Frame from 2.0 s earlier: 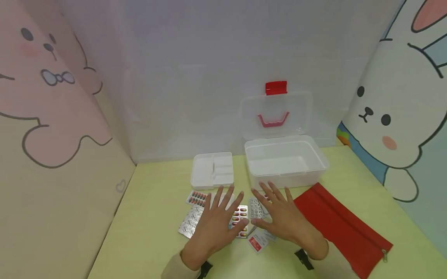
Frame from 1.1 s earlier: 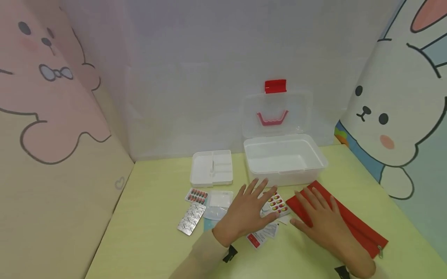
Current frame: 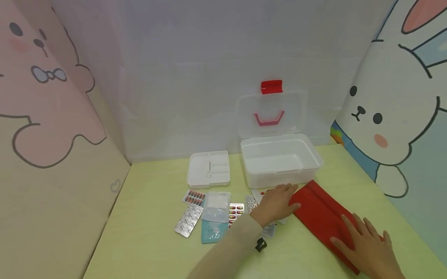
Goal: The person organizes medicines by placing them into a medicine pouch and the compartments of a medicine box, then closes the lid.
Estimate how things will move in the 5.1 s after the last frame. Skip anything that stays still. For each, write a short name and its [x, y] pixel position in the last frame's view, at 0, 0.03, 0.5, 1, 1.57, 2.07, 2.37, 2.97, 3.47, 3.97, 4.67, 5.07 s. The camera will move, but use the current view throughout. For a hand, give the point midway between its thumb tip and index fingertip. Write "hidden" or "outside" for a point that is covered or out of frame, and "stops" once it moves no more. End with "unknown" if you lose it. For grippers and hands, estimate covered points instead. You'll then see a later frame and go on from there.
red zippered pouch: [331, 222] [331, 222] [331, 222] [335, 223] [336, 225] [341, 222] [344, 214] [332, 189] [322, 176] [308, 164] [267, 165] [250, 166]
left hand: [298, 195] [298, 195] [298, 194] [298, 197] [299, 198] [307, 193] [305, 185] [289, 165] [269, 163] [250, 162] [213, 171] [201, 176]
right hand: [336, 230] [336, 230] [349, 236] [364, 250] [370, 250] unknown

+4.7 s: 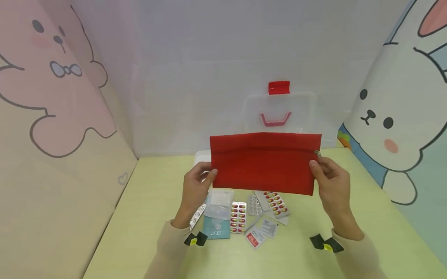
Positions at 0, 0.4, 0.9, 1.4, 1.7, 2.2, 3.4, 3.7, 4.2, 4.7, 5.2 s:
red zippered pouch: [265, 163] [249, 164] [245, 165] [247, 164] [244, 160] [241, 161] [253, 175] stops
left hand: [216, 168] [204, 173] [203, 168] [226, 168] [251, 171] [261, 172] [250, 172] [243, 171] [232, 168] [222, 166] [209, 166]
right hand: [309, 160] [290, 160] [284, 161] [275, 165] [268, 168] [263, 173] [265, 172] [268, 171] [275, 170] [281, 170] [291, 168]

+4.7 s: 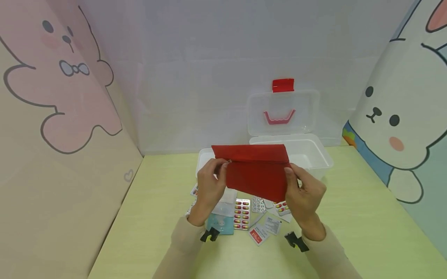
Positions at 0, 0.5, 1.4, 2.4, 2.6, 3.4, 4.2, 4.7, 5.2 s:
red zippered pouch: [255, 170] [256, 169] [258, 171] [260, 175] [257, 176] [249, 189] [256, 205] [255, 196] [257, 182]
left hand: [226, 164] [213, 163] [206, 165] [218, 165] [217, 165] [212, 167] [231, 176] [231, 165] [243, 179]
right hand: [284, 167] [294, 165] [299, 165] [300, 170] [299, 170] [287, 177] [262, 208] [259, 197] [258, 189]

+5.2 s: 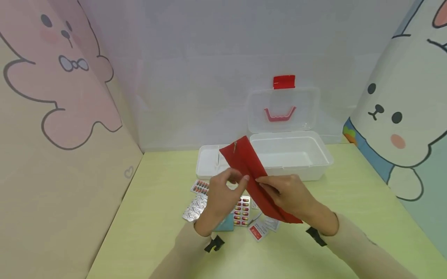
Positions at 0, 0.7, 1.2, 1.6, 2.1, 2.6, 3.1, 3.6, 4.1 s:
red zippered pouch: [257, 180] [258, 179] [259, 180] [260, 184] [260, 186] [260, 186] [263, 187] [271, 183] [277, 184]
left hand: [244, 177] [252, 179] [252, 179] [249, 176] [244, 177] [233, 176] [238, 178] [238, 178] [219, 183]
right hand: [258, 187] [259, 189] [261, 188] [259, 187] [261, 184] [271, 179] [274, 177] [280, 175] [285, 176]

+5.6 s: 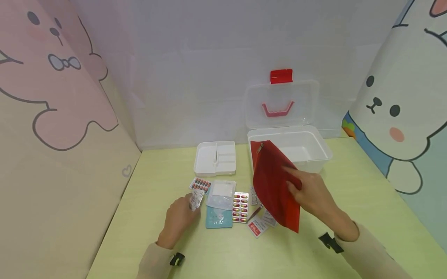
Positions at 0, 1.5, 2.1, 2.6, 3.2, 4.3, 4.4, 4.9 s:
red zippered pouch: [275, 184] [263, 181] [263, 179] [261, 179] [260, 179] [265, 182] stops
silver foil blister pack: [196, 199] [242, 177] [257, 173] [254, 175] [258, 192] [265, 196] [267, 196] [269, 197]
left hand: [194, 203] [243, 181] [259, 173] [258, 173] [259, 176] [226, 171] [222, 172] [217, 177]
right hand: [284, 177] [271, 172] [269, 172] [267, 174] [267, 175] [275, 173] stops

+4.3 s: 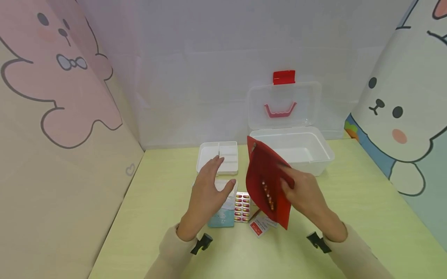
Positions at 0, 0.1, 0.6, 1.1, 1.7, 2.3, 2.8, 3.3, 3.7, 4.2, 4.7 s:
silver foil blister pack: [267, 195] [269, 195] [271, 197] [269, 197] [270, 198] [271, 199] [270, 199] [270, 199] [268, 198] [261, 196] [258, 195]
clear packet with white dressing pad: [226, 196] [226, 196] [226, 196] [226, 196] [227, 192] [227, 192] [222, 186] [213, 174] [213, 167] hidden hidden
left hand: [228, 170] [225, 171] [219, 176] [221, 184] [220, 191] [216, 188] [214, 179] [204, 168] [204, 163] [209, 164] [227, 169]
right hand: [277, 173] [279, 173] [280, 174] [279, 175] [279, 176] [280, 177] [280, 177] [280, 176] [278, 174] [272, 172] [269, 171]

